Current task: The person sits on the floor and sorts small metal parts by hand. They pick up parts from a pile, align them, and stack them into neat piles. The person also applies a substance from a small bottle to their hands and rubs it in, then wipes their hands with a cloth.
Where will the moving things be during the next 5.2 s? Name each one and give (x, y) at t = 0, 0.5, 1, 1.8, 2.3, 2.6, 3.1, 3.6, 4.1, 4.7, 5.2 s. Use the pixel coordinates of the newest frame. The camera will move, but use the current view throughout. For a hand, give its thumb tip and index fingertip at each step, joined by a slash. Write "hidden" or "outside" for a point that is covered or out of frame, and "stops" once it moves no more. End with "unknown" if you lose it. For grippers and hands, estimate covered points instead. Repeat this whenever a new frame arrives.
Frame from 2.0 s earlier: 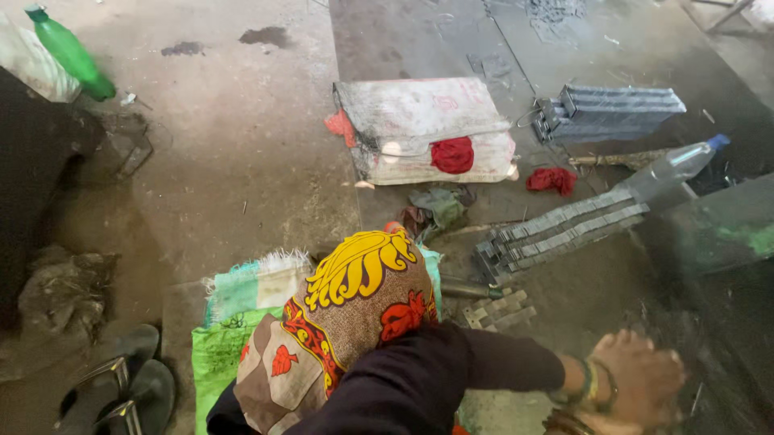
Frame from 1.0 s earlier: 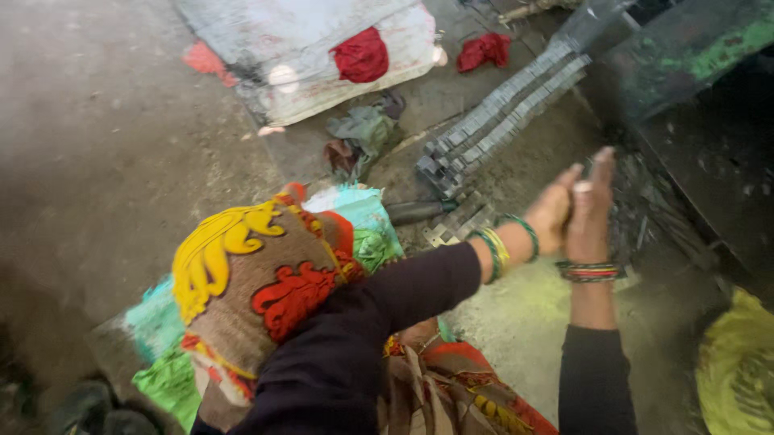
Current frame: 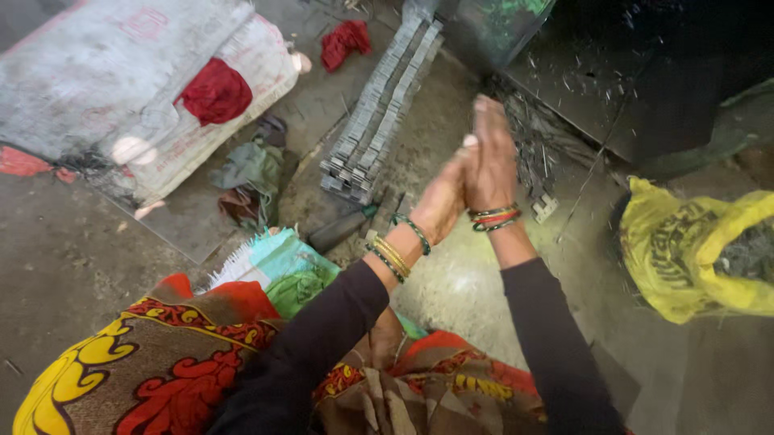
left hand: (459, 160)/(480, 156) (485, 183)/(475, 192) (511, 215)/(519, 200) (507, 164)/(525, 165) (536, 247)/(529, 242) (518, 221)/(519, 226) (526, 232)/(529, 223) (481, 184)/(479, 171) (467, 149)/(463, 192) (496, 258)/(489, 254) (472, 216)/(482, 209)
right hand: (446, 153)/(459, 120) (480, 193)/(458, 187) (507, 182)/(508, 173) (491, 227)/(489, 193) (514, 206)/(486, 204) (514, 210)/(501, 187) (512, 183)/(502, 180) (506, 210)/(486, 181) (467, 229)/(459, 209) (516, 245)/(492, 208) (472, 194)/(465, 187)

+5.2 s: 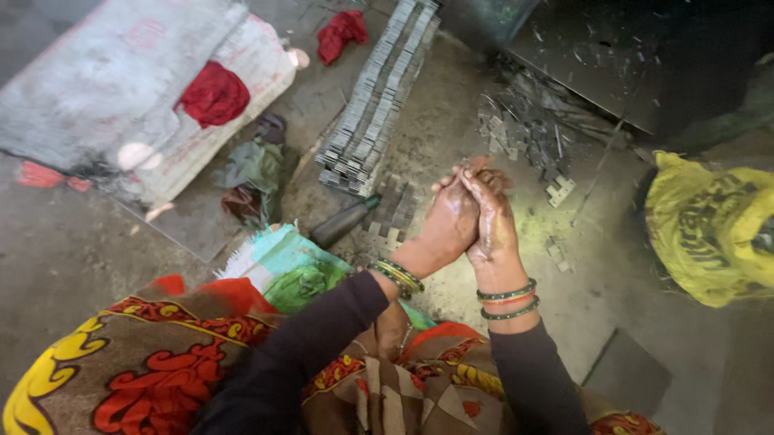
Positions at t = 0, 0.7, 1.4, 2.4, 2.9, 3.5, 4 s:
grey-green cloth rag: (254, 175) (254, 175) (230, 45) (520, 187) (416, 219) (417, 181) (439, 230)
left hand: (472, 201)/(483, 193) (351, 75)/(358, 62) (280, 66)/(217, 44) (509, 268)/(514, 234) (436, 208)/(450, 195) (430, 156)/(463, 139) (422, 183)/(424, 141)
right hand: (470, 177)/(464, 171) (536, 166)/(536, 146) (450, 152)/(461, 119) (530, 185)/(497, 169) (400, 209)/(407, 180) (486, 186)/(462, 165) (445, 205)/(409, 200)

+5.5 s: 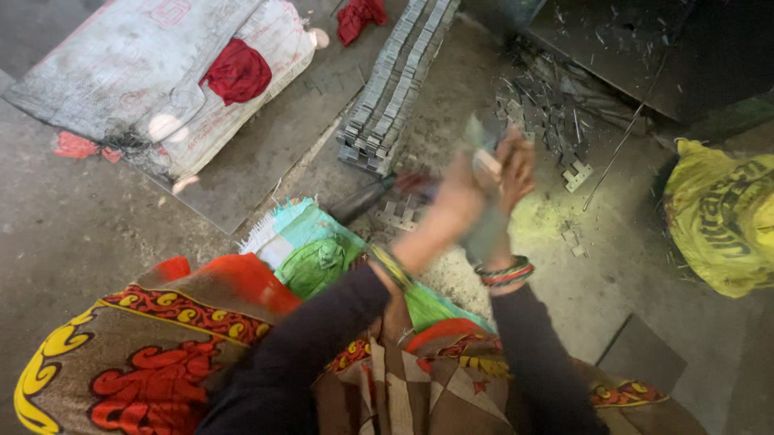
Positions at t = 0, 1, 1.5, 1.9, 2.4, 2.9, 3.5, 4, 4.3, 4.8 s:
grey-green cloth rag: (484, 187) (454, 176) (501, 227) (465, 181) (422, 150) (474, 236) (491, 173) (455, 181) (475, 167) (410, 235)
left hand: (461, 156)/(457, 159) (440, 118)/(451, 133) (471, 189)/(490, 184) (475, 183)/(449, 169) (440, 117)/(430, 127) (475, 165)/(486, 156) (477, 163)/(494, 155) (488, 197)/(484, 179) (502, 164)/(498, 196) (438, 158)/(431, 142)
right hand: (480, 154)/(512, 122) (503, 165)/(465, 119) (546, 156)/(577, 119) (457, 190)/(468, 155) (414, 241)/(407, 215) (515, 176)/(511, 153) (505, 138)/(526, 102) (468, 166)/(458, 174) (507, 156)/(485, 160) (441, 185)/(431, 176)

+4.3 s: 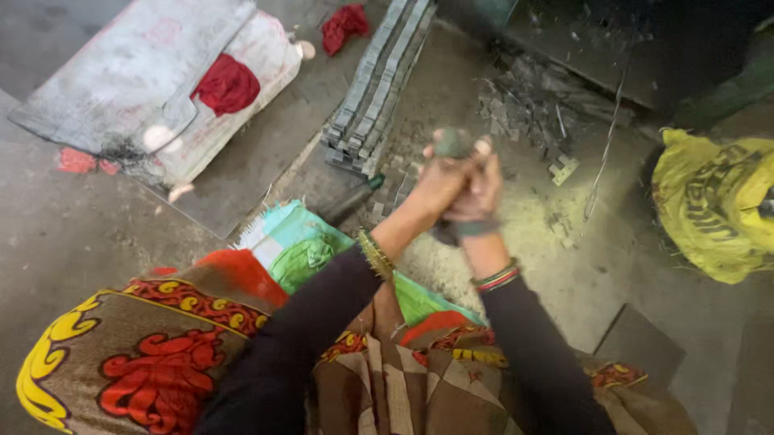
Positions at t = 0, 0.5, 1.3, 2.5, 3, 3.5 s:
grey-green cloth rag: (456, 163) (398, 232) (458, 193) (464, 168) (447, 213) (449, 169)
left hand: (480, 158)/(479, 189) (422, 158)/(415, 143) (457, 201)/(464, 163) (478, 172)/(477, 151) (434, 149)/(471, 149) (422, 144)/(440, 144)
right hand: (486, 151)/(466, 156) (425, 182)/(416, 175) (473, 154)/(446, 155) (512, 153)/(455, 149) (516, 140)/(482, 107) (435, 166)/(431, 144)

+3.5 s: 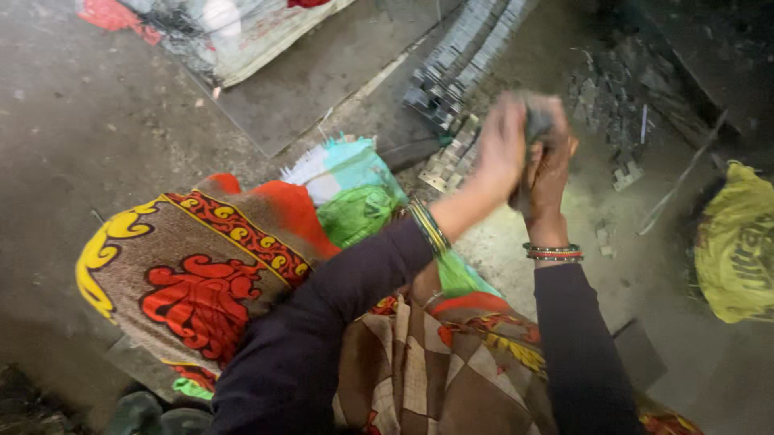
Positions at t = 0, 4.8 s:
left hand: (511, 107)/(525, 111) outside
right hand: (524, 139)/(527, 111) (451, 200)/(446, 166)

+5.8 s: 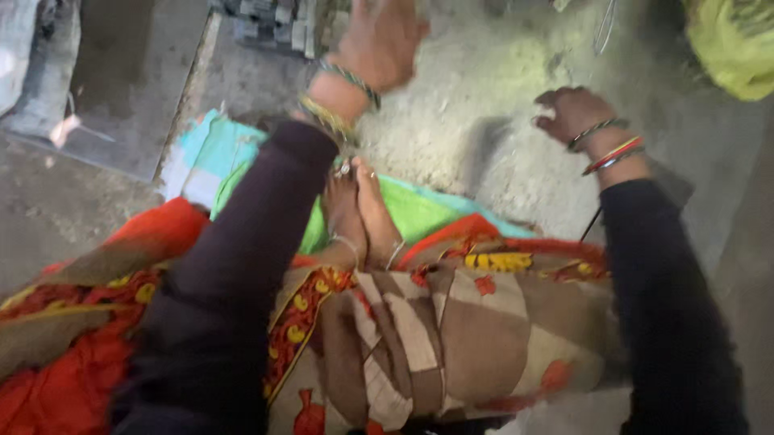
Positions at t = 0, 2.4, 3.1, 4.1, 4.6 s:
bunch of loose metal stampings: hidden outside hidden (502, 51) (502, 51)
E-shaped metal plate: hidden hidden hidden (523, 117) (447, 106)
left hand: (410, 62)/(425, 37) (291, 188)/(307, 150) (295, 174)/(319, 129) (486, 66)/(486, 84) (440, 45)/(478, 68)
right hand: (528, 118)/(532, 95) outside unknown

